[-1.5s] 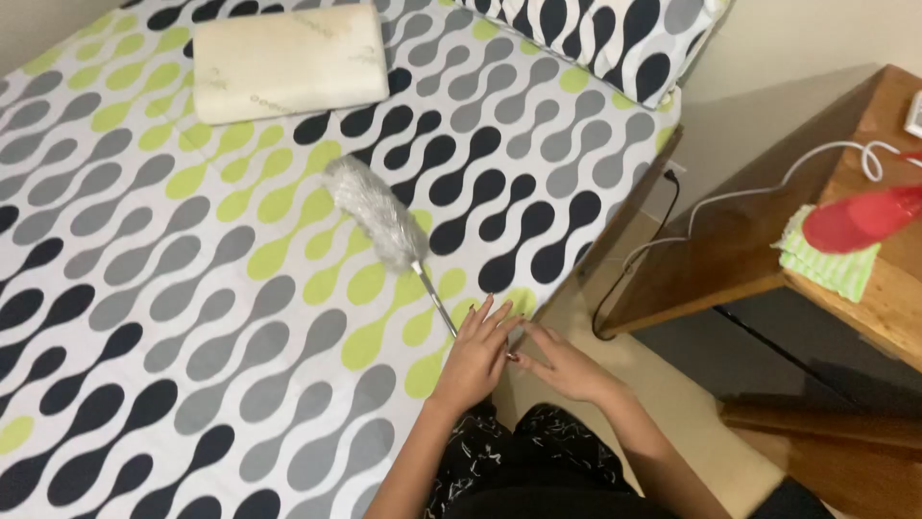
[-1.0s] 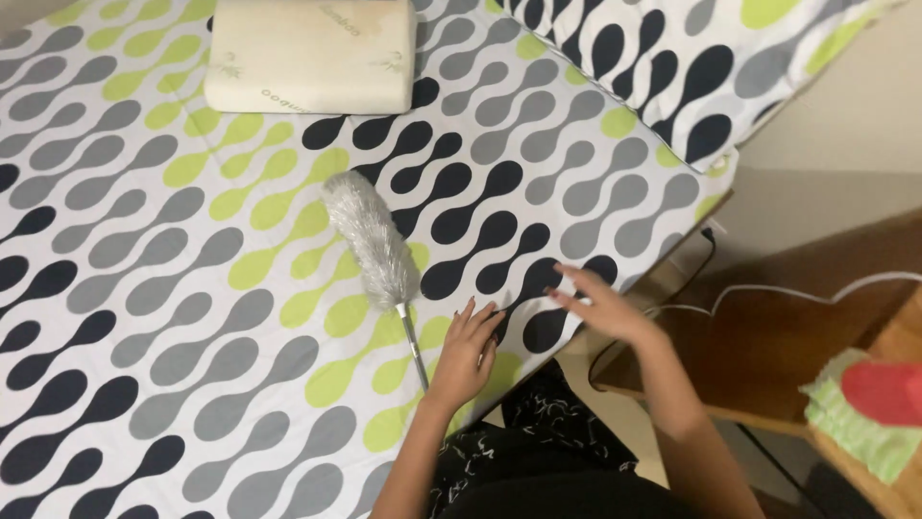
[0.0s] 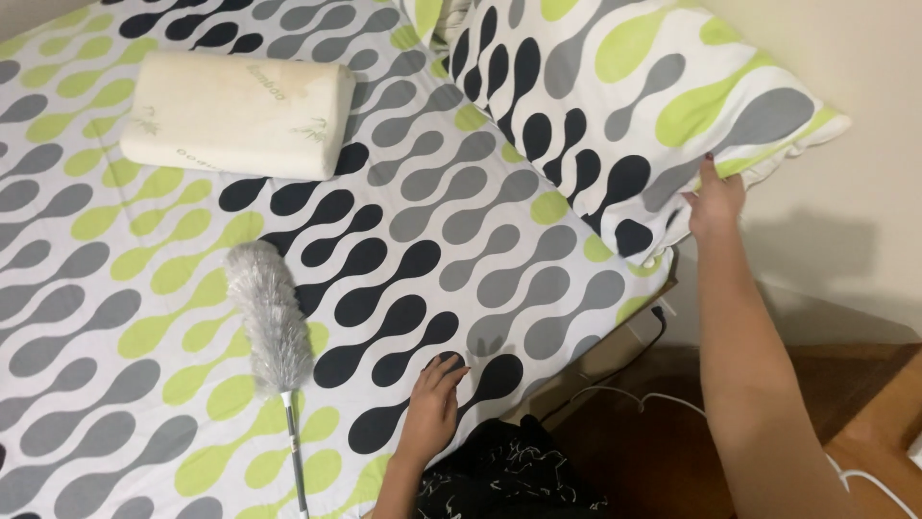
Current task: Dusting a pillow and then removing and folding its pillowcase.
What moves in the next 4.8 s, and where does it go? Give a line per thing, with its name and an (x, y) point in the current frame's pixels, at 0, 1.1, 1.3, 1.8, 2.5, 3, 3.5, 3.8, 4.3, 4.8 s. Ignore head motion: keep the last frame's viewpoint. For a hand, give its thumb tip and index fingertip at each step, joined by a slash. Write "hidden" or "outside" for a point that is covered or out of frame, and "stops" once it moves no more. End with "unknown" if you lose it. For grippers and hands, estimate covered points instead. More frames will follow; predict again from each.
pillow in striped and patterned pillowcase: (634, 108) (438, 242) (445, 248) (441, 251) (406, 311) (401, 317) (412, 310) (390, 311) (387, 308) (378, 323)
left hand: (452, 392)/(467, 370) (419, 392)/(403, 357) (417, 385)/(419, 365) (389, 375)/(397, 383) (301, 289)/(315, 294) (325, 346)/(330, 345) (347, 417)/(336, 440) (319, 406)/(317, 431) (281, 382)/(284, 393) (353, 474)/(394, 461)
right hand: (706, 159)/(714, 158) (427, 385)/(421, 368) (430, 407)/(425, 384) (439, 423)/(427, 420) (338, 499)/(351, 500) (371, 502)/(389, 513) (459, 407)/(460, 378) (419, 420)/(414, 390) (393, 342)/(393, 330) (351, 367)/(351, 355)

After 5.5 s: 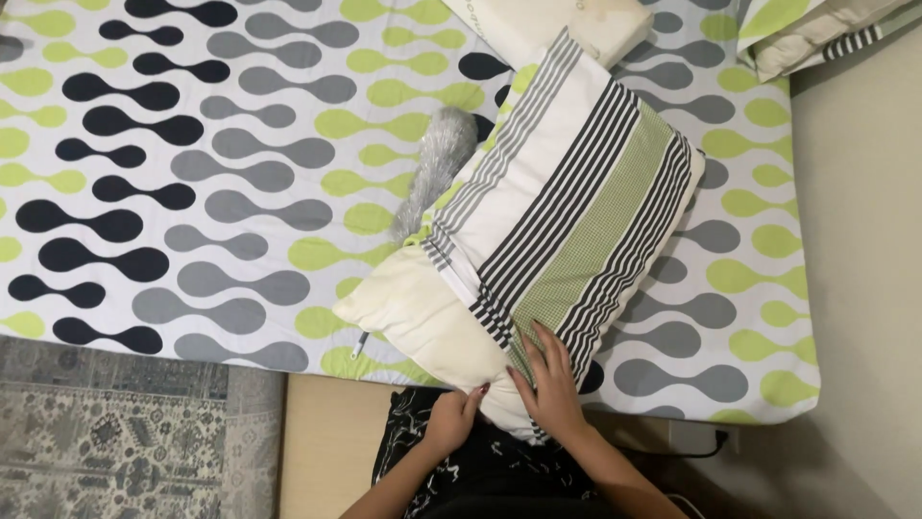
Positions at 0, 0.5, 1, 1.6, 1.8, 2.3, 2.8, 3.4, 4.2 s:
grey fluffy duster: (429, 183) (429, 183) (429, 183) (386, 165) (383, 173) (177, 294) (428, 170) (403, 277) (430, 277)
pillow in striped and patterned pillowcase: (536, 238) (514, 255) (492, 249) (493, 255) (493, 255) (493, 255) (493, 255) (511, 251) (512, 250)
left hand: (481, 390)/(470, 414) (437, 370)/(444, 403) (356, 363)/(340, 345) (387, 352)/(382, 347) (337, 333)/(339, 329) (216, 361)/(231, 365) (396, 375)/(409, 350) (430, 302)/(431, 307) (392, 322)/(401, 331)
right hand: (513, 367)/(522, 332) (522, 338)/(510, 324) (451, 375)/(454, 362) (440, 373)/(446, 364) (438, 369)/(440, 360) (423, 352)/(417, 342) (398, 335)/(385, 305) (496, 380)/(499, 399) (552, 357)/(555, 377)

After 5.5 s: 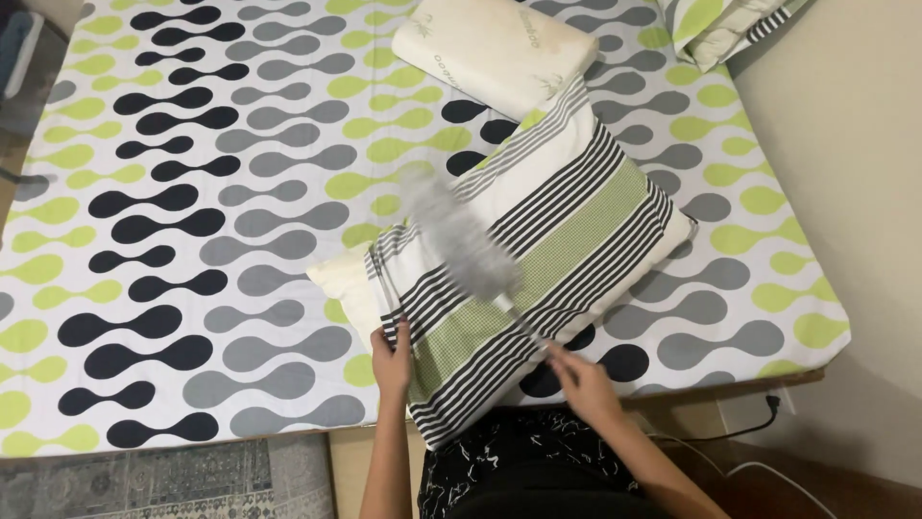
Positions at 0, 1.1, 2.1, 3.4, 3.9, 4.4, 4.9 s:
grey fluffy duster: (475, 259) (631, 207) (410, 317) (655, 217) (396, 340) (538, 214) (546, 239)
pillow in striped and patterned pillowcase: (504, 259) (499, 265) (503, 258) (495, 278) (504, 274) stops
left hand: (403, 324)/(393, 330) (367, 345)/(385, 338) (366, 343)/(386, 337) (357, 353)/(373, 350) (362, 355)/(376, 356) (392, 364)/(397, 363) (381, 363)/(390, 382)
right hand: (558, 362)/(553, 340) (636, 333)/(637, 328) (520, 404)/(509, 386) (631, 327)/(626, 326) (528, 391)/(520, 382) (569, 339)/(566, 330) (626, 350)/(621, 344)

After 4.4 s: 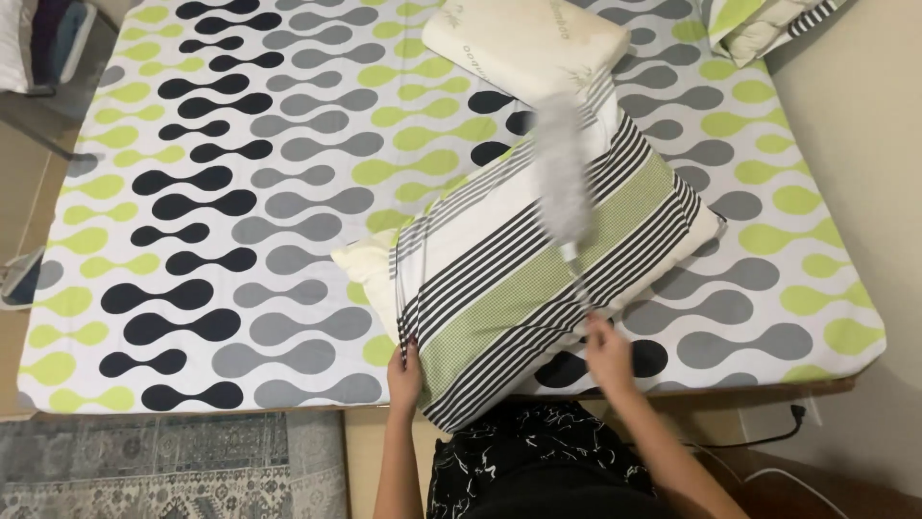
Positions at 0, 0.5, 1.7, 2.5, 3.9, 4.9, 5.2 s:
grey fluffy duster: (563, 202) (570, 228) (552, 190) (620, 236) (579, 230) (622, 221) (624, 209)
left hand: (412, 343)/(416, 343) (401, 342)/(409, 362) (386, 295)/(407, 276) (370, 275)/(388, 255) (370, 358)/(382, 355) (426, 371)/(415, 399) (450, 329)/(466, 340)
right hand: (589, 329)/(586, 320) (647, 343)/(642, 337) (591, 349)/(579, 360) (633, 384)/(626, 393) (630, 346)/(625, 351) (642, 344)/(627, 356) (646, 335)/(629, 345)

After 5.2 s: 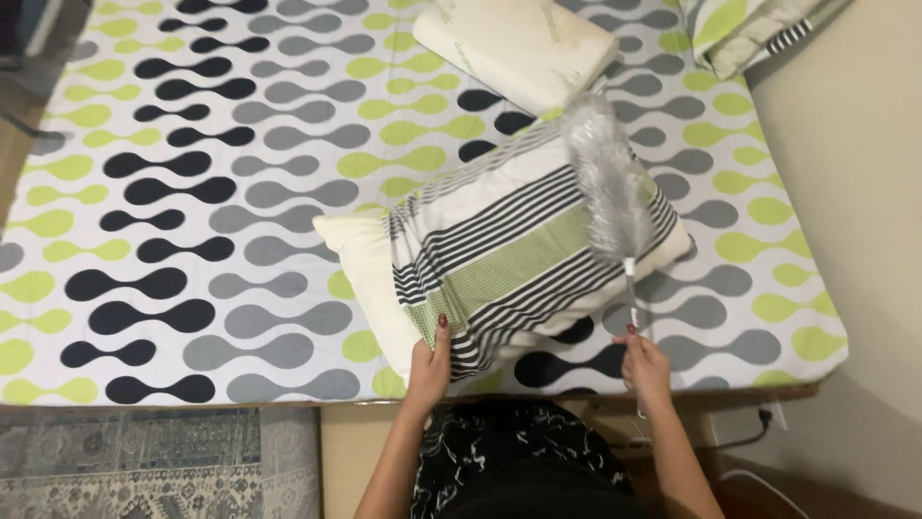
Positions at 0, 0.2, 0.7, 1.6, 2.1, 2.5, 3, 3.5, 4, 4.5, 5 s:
grey fluffy duster: (615, 209) (658, 169) (407, 280) (537, 216) (510, 218) (633, 189) (405, 303) (671, 244) (439, 294) (591, 211) (508, 264)
pillow in striped and patterned pillowcase: (511, 242) (528, 233) (538, 214) (504, 225) (504, 231) (514, 234) (522, 238) (492, 290) (510, 281) (510, 278) (500, 283)
left hand: (441, 323)/(457, 334) (443, 289)/(466, 299) (319, 281)/(345, 262) (302, 266)/(337, 246) (306, 268)/(340, 252) (313, 270)/(349, 256) (324, 283)/(336, 283) (351, 343)/(373, 344) (331, 314)/(355, 306) (341, 253)/(361, 254) (334, 329)/(344, 330)
right hand: (632, 333)/(615, 343) (661, 323)/(637, 329) (561, 375)/(558, 381) (622, 350)/(612, 352) (579, 362)/(570, 362) (659, 340)/(647, 350) (554, 384)/(553, 387) (677, 352)/(677, 366) (557, 377)/(554, 387) (598, 335)/(596, 343) (607, 349)/(609, 355)

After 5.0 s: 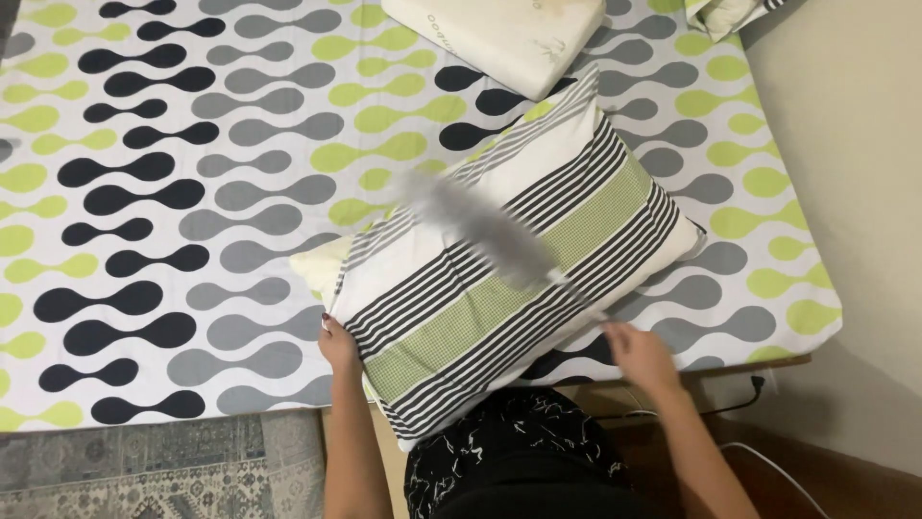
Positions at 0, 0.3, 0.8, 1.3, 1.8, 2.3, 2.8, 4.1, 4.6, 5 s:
grey fluffy duster: (504, 245) (651, 171) (441, 268) (405, 282) (488, 218) (391, 255) (372, 319) (652, 244) (649, 214) (458, 260)
left hand: (328, 316)/(339, 317) (338, 314)/(349, 319) (334, 316)/(353, 317) (347, 340)/(361, 330) (344, 361)/(360, 352) (350, 370)/(361, 361) (371, 334)/(370, 331) (404, 321)/(411, 314) (402, 317)/(409, 314) (391, 318)/(400, 311)
right hand: (607, 329)/(609, 335) (642, 298)/(637, 306) (555, 347)/(553, 349) (511, 367)/(521, 382) (523, 345)/(524, 361) (509, 345)/(508, 358) (500, 385)/(501, 393) (641, 375)/(628, 376) (650, 332)/(628, 339) (533, 369)/(527, 371)

